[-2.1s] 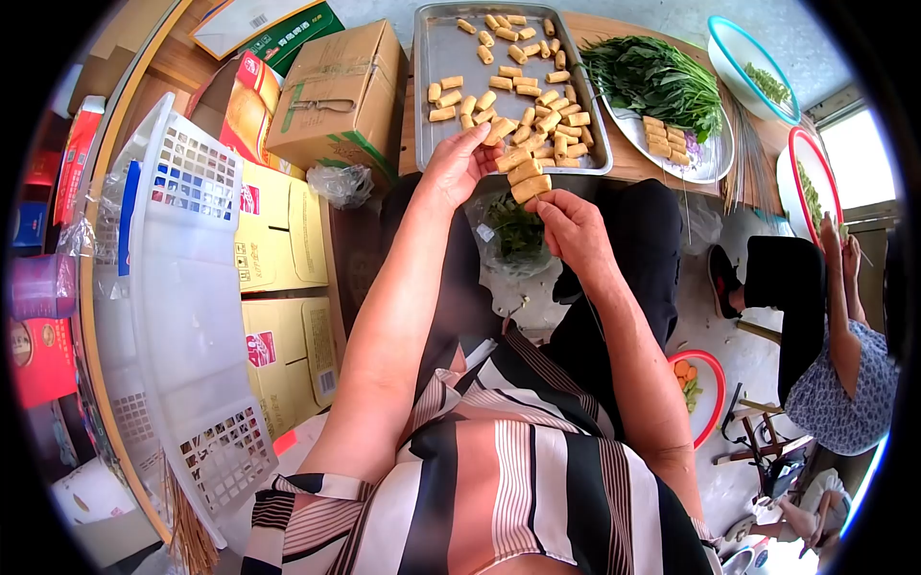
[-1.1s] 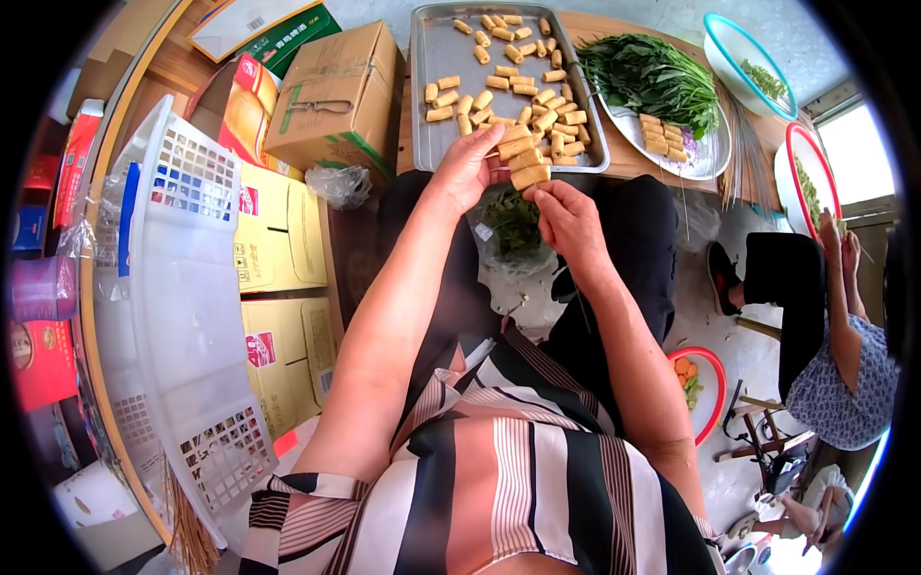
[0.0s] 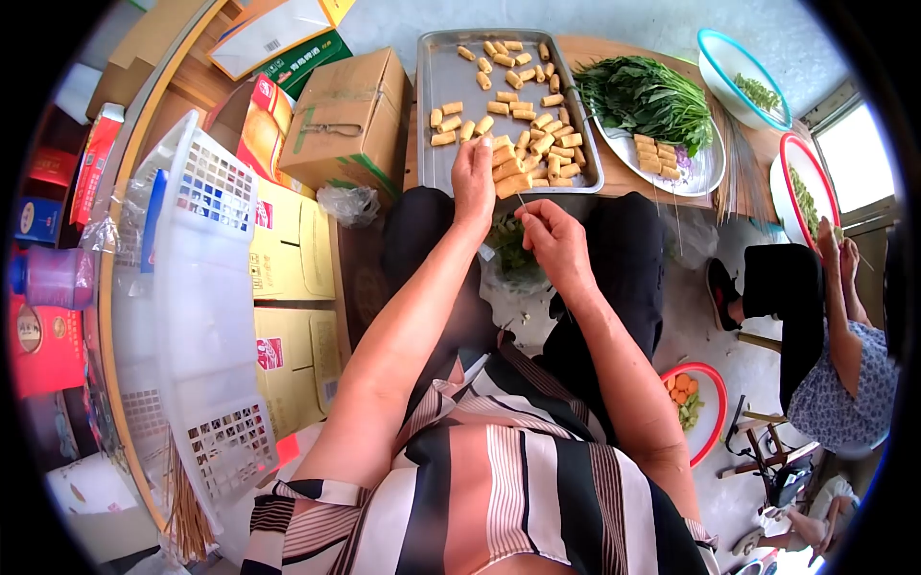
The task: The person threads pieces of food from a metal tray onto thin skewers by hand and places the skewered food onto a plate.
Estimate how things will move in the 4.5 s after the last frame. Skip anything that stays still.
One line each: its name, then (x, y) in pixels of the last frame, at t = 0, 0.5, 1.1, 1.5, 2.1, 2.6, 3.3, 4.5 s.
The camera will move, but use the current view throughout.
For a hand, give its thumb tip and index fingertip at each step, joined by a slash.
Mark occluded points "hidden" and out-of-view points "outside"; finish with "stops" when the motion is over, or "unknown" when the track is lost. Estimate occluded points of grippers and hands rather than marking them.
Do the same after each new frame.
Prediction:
metal skewer loaded with tofu rolls: (509, 175) (662, 147) (664, 157) stops
golden tofu roll: (499, 144) (647, 115) (657, 137) stops
thin metal skewer: hidden hidden hidden hidden hidden (728, 205) (561, 212) (588, 213)
left hand: (481, 138)/(491, 145) (461, 115)/(474, 120) (481, 122)/(496, 131) (486, 128)/(499, 135) (512, 134)/(519, 144) (519, 136)/(525, 147) (508, 126)/(533, 139) (493, 142)/(498, 142)
right hand: (528, 217)/(520, 218) (672, 200)/(663, 195) (666, 180)/(666, 181) (707, 202)/(707, 201) (724, 222)/(723, 227) (724, 230)/(724, 234) (567, 242)/(567, 247) (592, 155)/(573, 157)

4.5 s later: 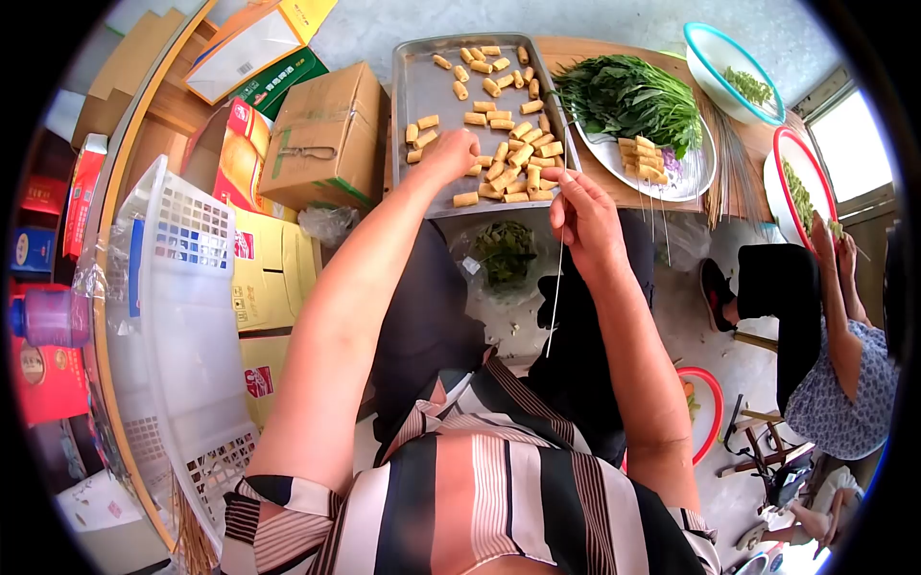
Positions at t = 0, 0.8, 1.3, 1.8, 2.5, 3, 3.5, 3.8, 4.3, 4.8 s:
thin metal skewer: (561, 237) (555, 257) (548, 259) (551, 262) (550, 260) (552, 244) (565, 243) (569, 242) (550, 250) (547, 250)
golden tofu roll: hidden (482, 142) (483, 148) (487, 148) (502, 154) (530, 170) (551, 168) (553, 170) (517, 181) (515, 182)
left hand: (468, 158)/(473, 157) (469, 136)/(483, 142) (471, 141)/(483, 146) (474, 142)/(483, 147) (490, 151)/(495, 155) (509, 159)/(519, 170) (487, 191)/(495, 187) (487, 184)/(488, 180) (473, 133)/(487, 138) (477, 134)/(488, 142)
right hand: (565, 175)/(545, 177) (532, 198)/(512, 198) (521, 201)/(502, 202) (522, 204)/(504, 204) (524, 197)/(506, 197) (533, 184)/(518, 195) (555, 185)/(541, 189) (555, 186)/(541, 187) (528, 196)/(513, 204) (527, 198)/(511, 206)

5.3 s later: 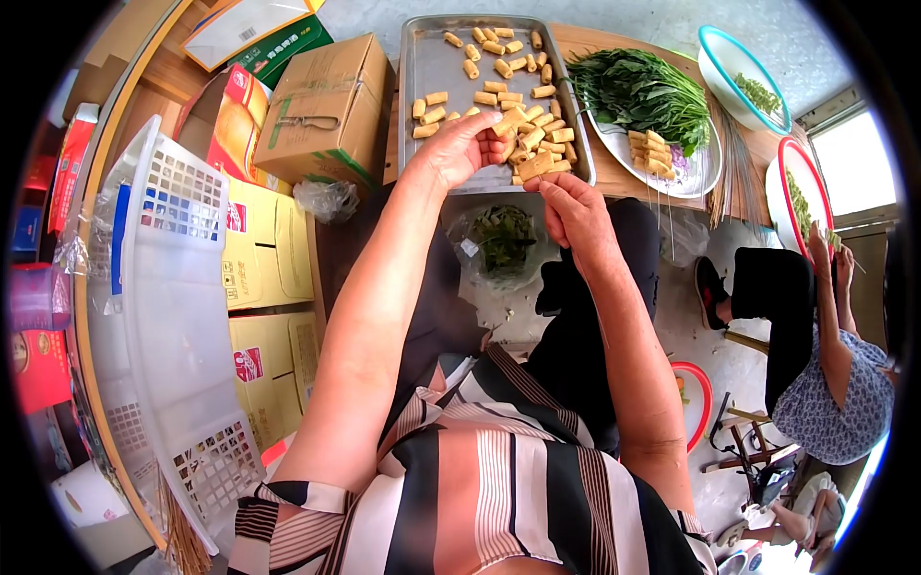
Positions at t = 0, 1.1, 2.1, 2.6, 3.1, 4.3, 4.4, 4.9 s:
thin metal skewer: (563, 237) (588, 221) (566, 232) (567, 233) (564, 233) (549, 205) (550, 205) (584, 201)
golden tofu roll: (534, 167) (586, 147) (542, 163) (540, 164) (540, 165) (518, 139) (522, 141) (580, 142)
golden tofu roll: (509, 122) (584, 130) (533, 147) (532, 148) (531, 149) (513, 123) (519, 126) (577, 125)
golden tofu roll: hidden hidden (508, 115) (513, 118) (514, 122) (510, 110) (519, 114) (574, 111)
left hand: (496, 114)/(502, 121) (523, 163)/(533, 163) (493, 111)/(500, 116) (495, 114)/(503, 117) (497, 115)/(505, 119) (497, 104)/(503, 118) (504, 107)/(509, 121) (527, 158)/(527, 163)
right hand: (545, 184)/(530, 192) (587, 163)/(572, 164) (549, 181)/(533, 188) (548, 181)/(533, 188) (549, 184)/(533, 191) (534, 177)/(524, 183) (536, 175)/(527, 181) (584, 158)/(570, 161)

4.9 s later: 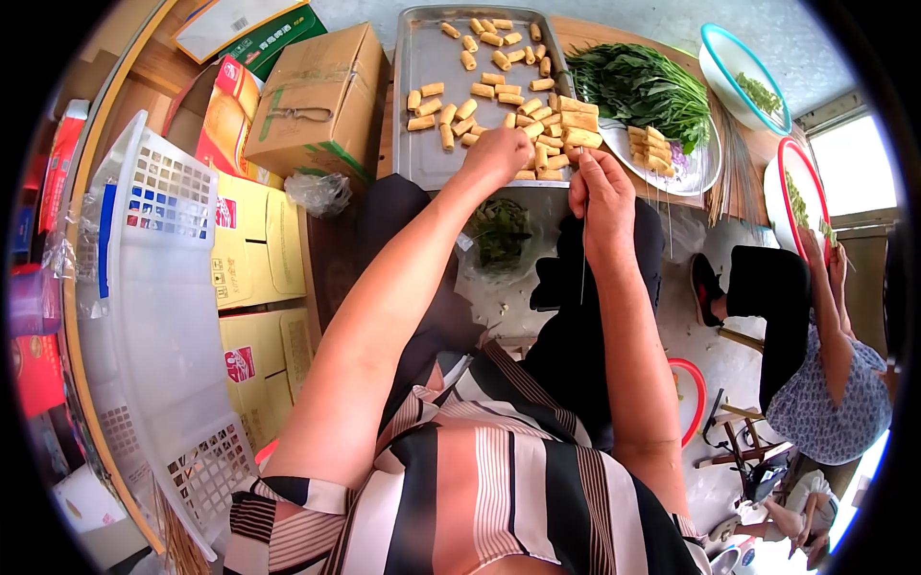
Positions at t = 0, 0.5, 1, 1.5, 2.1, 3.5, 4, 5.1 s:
thin metal skewer: (586, 198) (592, 205) (591, 204) (619, 205) (629, 186) (616, 210) (558, 203) (545, 202)
golden tofu roll: (583, 138) (588, 142) (585, 143) (618, 142) (627, 139) (602, 147) (538, 171) (526, 172)
golden tofu roll: (580, 121) (586, 126) (581, 126) (617, 123) (626, 121) (600, 129) (526, 154) (515, 157)
golden tofu roll: (577, 106) (584, 110) (578, 110) (615, 106) (623, 103) (598, 112) (518, 139) (505, 143)
golden tofu roll: hidden hidden hidden hidden hidden (551, 216) (475, 105) (479, 103)
left hand: (526, 152)/(526, 157) (524, 173)/(521, 173) (524, 164)/(534, 164) (556, 214)/(539, 216) (542, 288)/(545, 278) (550, 216)/(536, 213) (461, 100)/(477, 107) (467, 98)/(479, 105)
right hand: (586, 154)/(572, 157) (594, 160)/(577, 162) (590, 160)/(575, 165) (624, 162)/(607, 160) (637, 157)/(618, 153) (617, 166)/(599, 169) (553, 189)/(541, 199) (536, 193)/(531, 200)

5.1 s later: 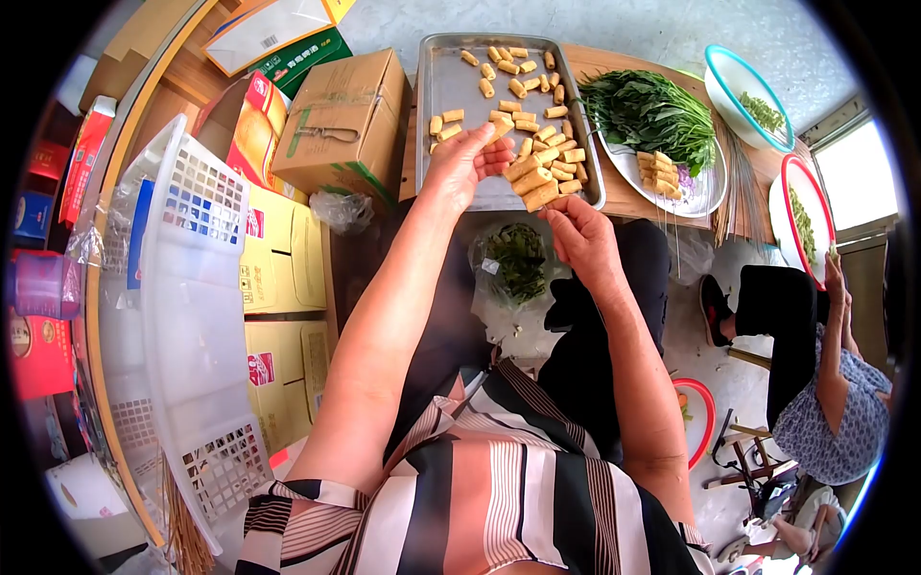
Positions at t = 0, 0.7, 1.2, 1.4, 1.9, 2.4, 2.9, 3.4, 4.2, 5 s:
thin metal skewer: (558, 223) (558, 214) (558, 209) (553, 200) (697, 202) (687, 203) stops
golden tofu roll: (541, 196) (544, 187) (543, 182) (537, 172) (694, 183) (685, 190) stops
golden tofu roll: (531, 181) (537, 173) (536, 166) (529, 156) (693, 169) (684, 179) stops
golden tofu roll: (522, 168) (530, 160) (527, 153) (521, 143) (690, 159) (681, 170) stops
golden tofu roll: (498, 131) (527, 146) (521, 140) (515, 131) (686, 148) (680, 162) stops
left hand: (488, 125)/(498, 132) (516, 144)/(522, 148) (511, 135)/(522, 138) (494, 123)/(509, 131) (495, 122)/(519, 135) (510, 123)/(531, 139) (512, 127)/(533, 142) (520, 131)/(538, 146) (527, 134)/(540, 149) (540, 138)/(549, 154)
right hand: (550, 215)/(545, 222) (553, 208)/(548, 213) (548, 203)/(545, 207) (552, 205)/(551, 206) (698, 210)/(695, 208) (688, 205)/(688, 205) (696, 237)/(697, 236) (707, 262)/(706, 262) (708, 254)/(704, 256) (715, 248)/(714, 251)

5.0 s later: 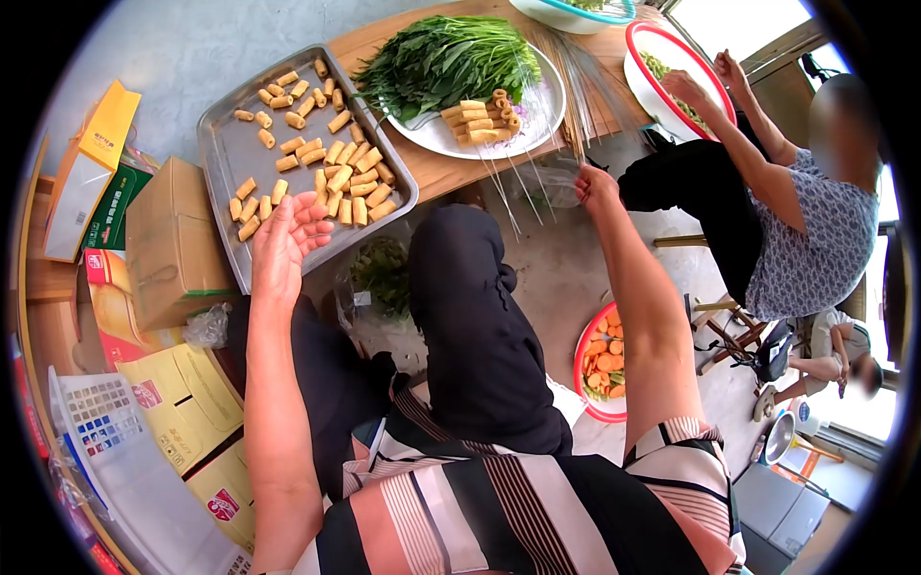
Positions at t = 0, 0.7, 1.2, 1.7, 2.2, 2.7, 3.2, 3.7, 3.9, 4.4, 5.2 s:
thin metal skewer: (578, 137) (489, 234) (297, 322) (391, 214) (391, 206) (388, 211) (391, 221) (365, 286) (357, 296) stops
handful of golden tofu rolls: (246, 207) (246, 207) (246, 207) (246, 207) (251, 211) (312, 244) stops
golden tofu roll: hidden hidden hidden hidden hidden hidden (328, 183) (265, 197) (255, 205) (252, 209) (262, 214)
left hand: (284, 199)/(312, 199) (263, 208)/(298, 200) (249, 228)/(269, 226) (311, 164)/(318, 159) (263, 181)/(255, 169) (307, 147)/(296, 141) (329, 188)/(329, 175) (256, 202)/(272, 189) (243, 211)/(267, 199) (236, 211)/(260, 203) (248, 216)/(261, 216)
right hand: (581, 163)/(581, 166) (503, 310)/(500, 324) (324, 382)/(326, 383) (382, 178)/(366, 183) (384, 177)/(367, 182) (379, 182)/(363, 188) (378, 186)/(362, 192) (326, 247)/(316, 253) (316, 267)/(306, 273) stops

